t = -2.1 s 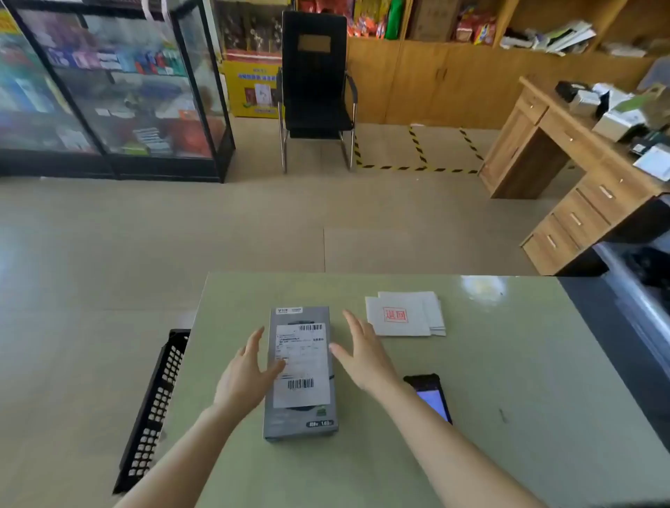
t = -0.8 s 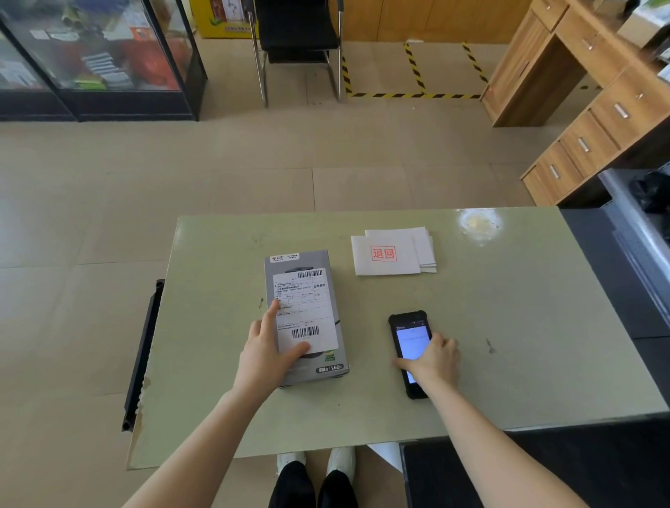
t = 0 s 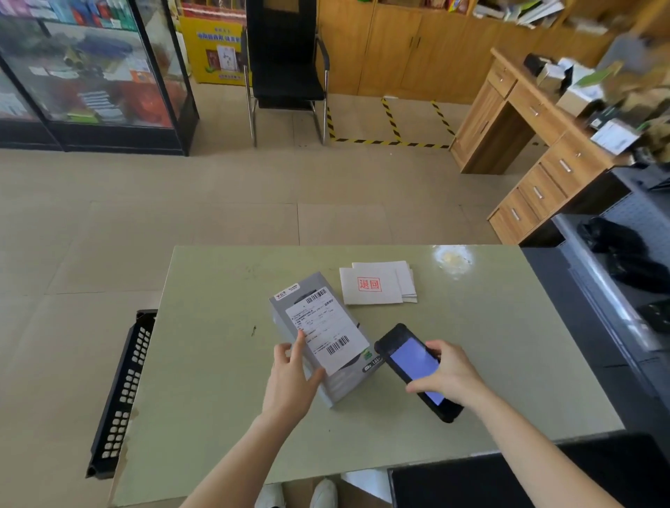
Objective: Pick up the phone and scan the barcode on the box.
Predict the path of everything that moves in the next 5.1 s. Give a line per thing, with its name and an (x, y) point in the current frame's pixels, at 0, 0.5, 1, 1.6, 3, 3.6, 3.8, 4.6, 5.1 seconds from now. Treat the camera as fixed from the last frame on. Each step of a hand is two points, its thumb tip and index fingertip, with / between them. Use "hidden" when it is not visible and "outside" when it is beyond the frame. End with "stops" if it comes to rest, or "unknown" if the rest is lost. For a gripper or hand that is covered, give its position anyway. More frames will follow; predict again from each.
grey box with barcode label: (326, 338) (325, 339) (310, 327) (272, 319) (296, 323) (294, 326) (294, 326) (299, 338) (302, 342)
black phone scanner: (420, 370) (390, 385) (343, 372) (315, 359) (358, 367) (418, 372) (421, 374) (428, 386) (414, 381)
left hand: (322, 366)/(300, 327) (309, 355)/(306, 292) (284, 348)/(285, 285) (238, 342)/(249, 295) (249, 343)/(285, 280) (244, 347)/(278, 283) (244, 348)/(279, 282) (235, 346)/(288, 286) (241, 338)/(290, 286)
right hand: (408, 390)/(425, 349) (384, 410)/(402, 368) (339, 398)/(362, 358) (308, 379)/(330, 338) (345, 391)/(352, 345) (410, 392)/(412, 341) (413, 392)/(413, 342) (411, 395)/(436, 377) (391, 366)/(418, 349)

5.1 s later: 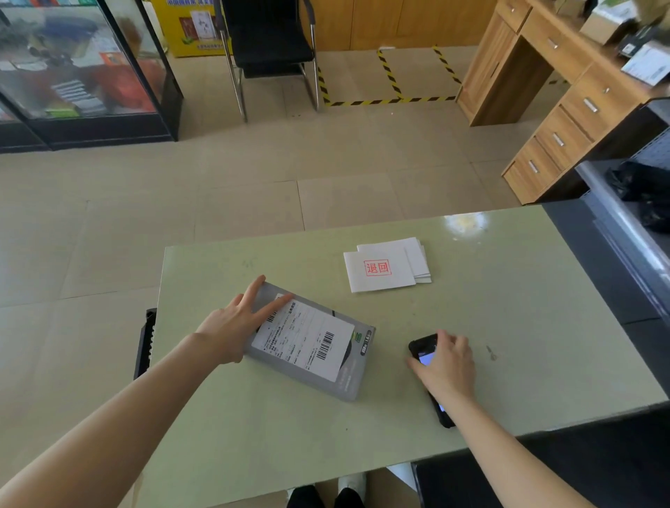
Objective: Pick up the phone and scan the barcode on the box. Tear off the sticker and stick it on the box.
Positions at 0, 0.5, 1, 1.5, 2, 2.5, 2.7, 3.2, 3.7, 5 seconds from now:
white sticker with red stamp: (379, 268) (379, 268) (379, 268) (379, 268) (374, 265) (326, 302) (310, 316) (303, 332) (332, 316) (355, 293)
second white sticker sheet: hidden hidden hidden hidden hidden hidden hidden (281, 372) (288, 334) (276, 328)
left hand: (242, 345)/(287, 286) (245, 331)/(279, 296) (300, 333)/(292, 290) (300, 327)/(295, 281) (301, 328)/(294, 280) (307, 296)/(301, 286) (285, 320)/(286, 303) (283, 325)/(272, 309) (272, 355)/(281, 333) (293, 277)/(295, 284)
right hand: (407, 358)/(436, 336) (345, 345)/(355, 326) (338, 337)/(345, 345) (346, 286)/(368, 268) (370, 271)/(371, 279) (323, 345)/(321, 335) (296, 357)/(305, 333) (328, 317)/(333, 310) (362, 281)/(361, 277) (393, 268)/(392, 268)

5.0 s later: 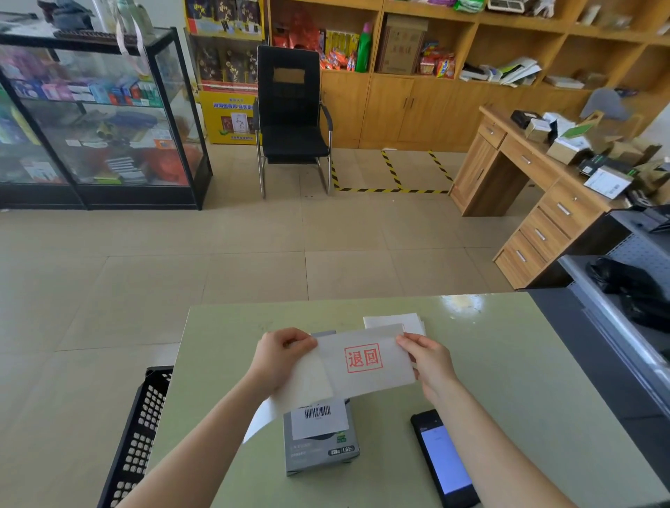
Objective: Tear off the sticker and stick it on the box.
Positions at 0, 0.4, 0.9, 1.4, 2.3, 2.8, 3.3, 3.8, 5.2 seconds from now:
white sticker with red stamp: (364, 359) (363, 352) (359, 374) (315, 404) (322, 401) (325, 394) (322, 390) (322, 374) (338, 375)
second white sticker sheet: (293, 388) (294, 386) (276, 371) (262, 352) (375, 331) (398, 338) stops
left hand: (312, 341)/(313, 347) (305, 334)/(307, 341) (275, 316)/(278, 321) (243, 308)/(248, 325) (354, 325)/(359, 313) (329, 427)/(336, 375) (317, 414)/(332, 375) (350, 391)/(352, 369) (349, 380)/(351, 361)
right hand: (398, 339)/(397, 339) (399, 336)/(398, 336) (391, 355)/(391, 351) (344, 386)/(347, 383) (391, 339)/(394, 327) (405, 350)/(414, 336) (379, 355)/(377, 358) (350, 384)/(346, 381) (351, 369)/(342, 369)

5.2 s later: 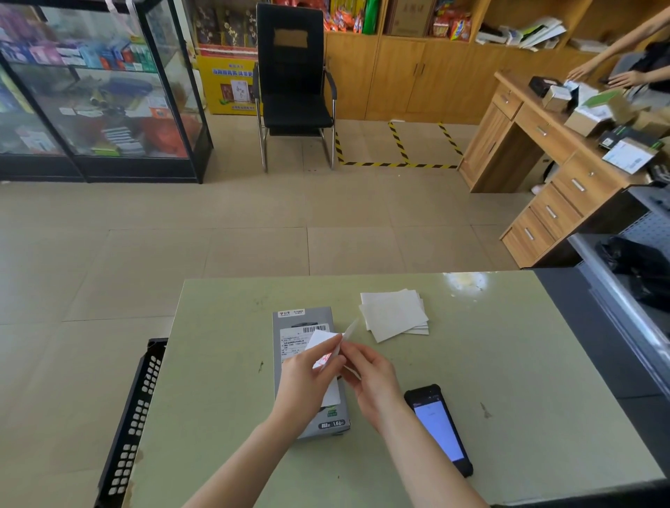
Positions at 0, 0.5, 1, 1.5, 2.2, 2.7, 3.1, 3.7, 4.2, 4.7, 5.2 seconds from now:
grey box with barcode label: (310, 372) (310, 372) (310, 372) (310, 372) (310, 372) (310, 372) (310, 372) (309, 374) (306, 374) (266, 374) (252, 370)
white sticker with red stamp: (326, 351) (327, 342) (327, 341) (316, 336) (312, 353) (315, 355) (297, 343) (260, 333) (226, 325) (170, 330) (110, 354)
translucent sticker backing paper: hidden hidden hidden (331, 356) (358, 354) (393, 372) (391, 373) (353, 368) stops
left hand: (339, 356)/(342, 337) (339, 348)/(343, 342) (334, 345)/(334, 331) (309, 344)/(316, 343) (281, 347)/(306, 335) (264, 349)/(291, 326) (259, 339)/(277, 314) (232, 337)/(248, 307) (201, 333)/(217, 301) (154, 333)/(173, 298) (113, 348)/(135, 314)
right hand: (342, 345)/(333, 345) (339, 344)/(332, 351) (337, 345)/(335, 356) (343, 345)/(339, 352) (381, 347)/(379, 353) (434, 369)/(433, 377) (423, 368)/(422, 376) (323, 392)/(343, 383) (298, 426)/(330, 406) (256, 432)/(297, 400) (242, 447)/(269, 409)

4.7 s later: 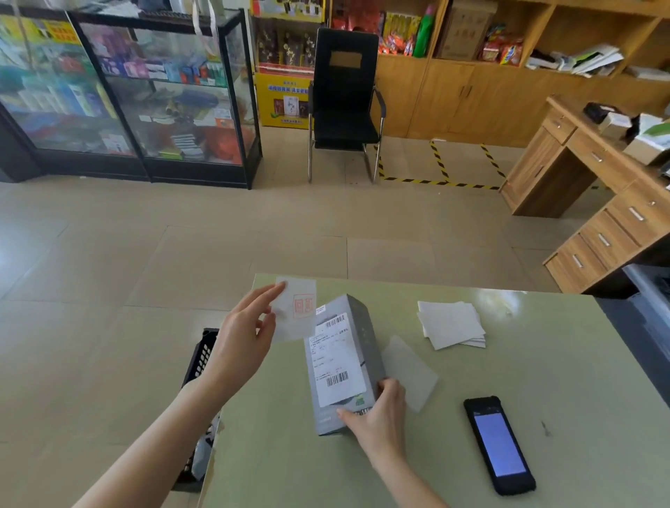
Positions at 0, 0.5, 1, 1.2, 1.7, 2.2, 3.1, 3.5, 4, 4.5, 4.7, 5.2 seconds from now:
grey box with barcode label: (344, 363) (329, 359) (341, 352) (350, 353) (338, 362) (332, 368) (333, 375) stops
white sticker with red stamp: (296, 308) (261, 320) (258, 319) (259, 318) (257, 321) (278, 316) (333, 346) (332, 354) (331, 358) (330, 357) (329, 352) (324, 346)
left hand: (266, 312)/(285, 283) (233, 322)/(254, 294) (228, 323)/(247, 294) (230, 321)/(248, 292) (229, 325)/(247, 296) (252, 330)/(274, 298) (313, 377)/(317, 359) (307, 374)/(296, 353) (306, 378)/(302, 366) (322, 396)/(319, 364) (326, 385)/(325, 346) (330, 383)/(315, 310)
right hand: (337, 415)/(374, 390) (321, 428)/(349, 396) (335, 423)/(355, 384) (345, 439)/(357, 392) (319, 436)/(321, 383) (317, 422)/(333, 371) (356, 358)/(355, 344) (353, 365)/(354, 354) (341, 369)/(347, 356) (343, 384)/(348, 357) (335, 388)/(335, 359) (329, 333)/(332, 307)

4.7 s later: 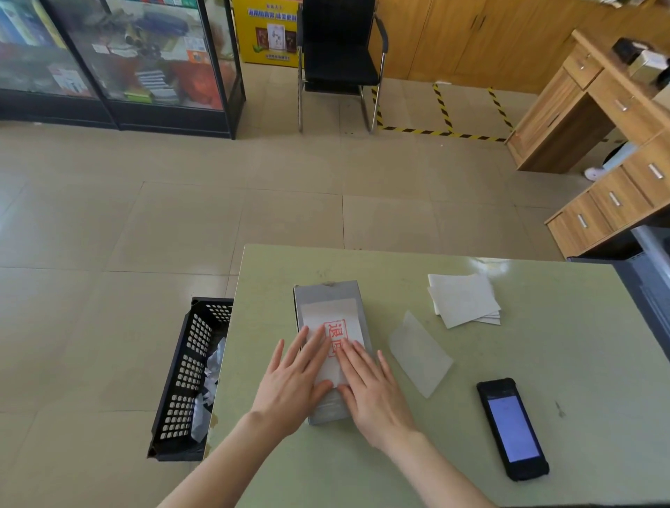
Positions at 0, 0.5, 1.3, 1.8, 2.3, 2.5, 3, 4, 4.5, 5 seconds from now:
translucent sticker backing paper: (421, 354) (421, 354) (421, 354) (405, 350) (419, 372) (395, 353) (259, 370) (198, 351) (194, 361) (194, 361)
left hand: (332, 379)/(330, 335) (336, 376)/(317, 292) (352, 361)/(351, 314) (394, 373)/(400, 360) (427, 380)/(421, 342) (407, 370)/(408, 346) (232, 381)/(231, 388) (151, 385)/(157, 361) (169, 385)/(169, 354) (227, 368)/(228, 347)
right hand: (342, 382)/(341, 348) (334, 318)/(336, 287) (394, 369)/(394, 346) (418, 383)/(428, 360) (429, 385)/(423, 372) (400, 375)/(403, 361) (247, 392)/(242, 382) (195, 360)/(191, 352) (206, 358)/(198, 353) (279, 349)/(281, 325)

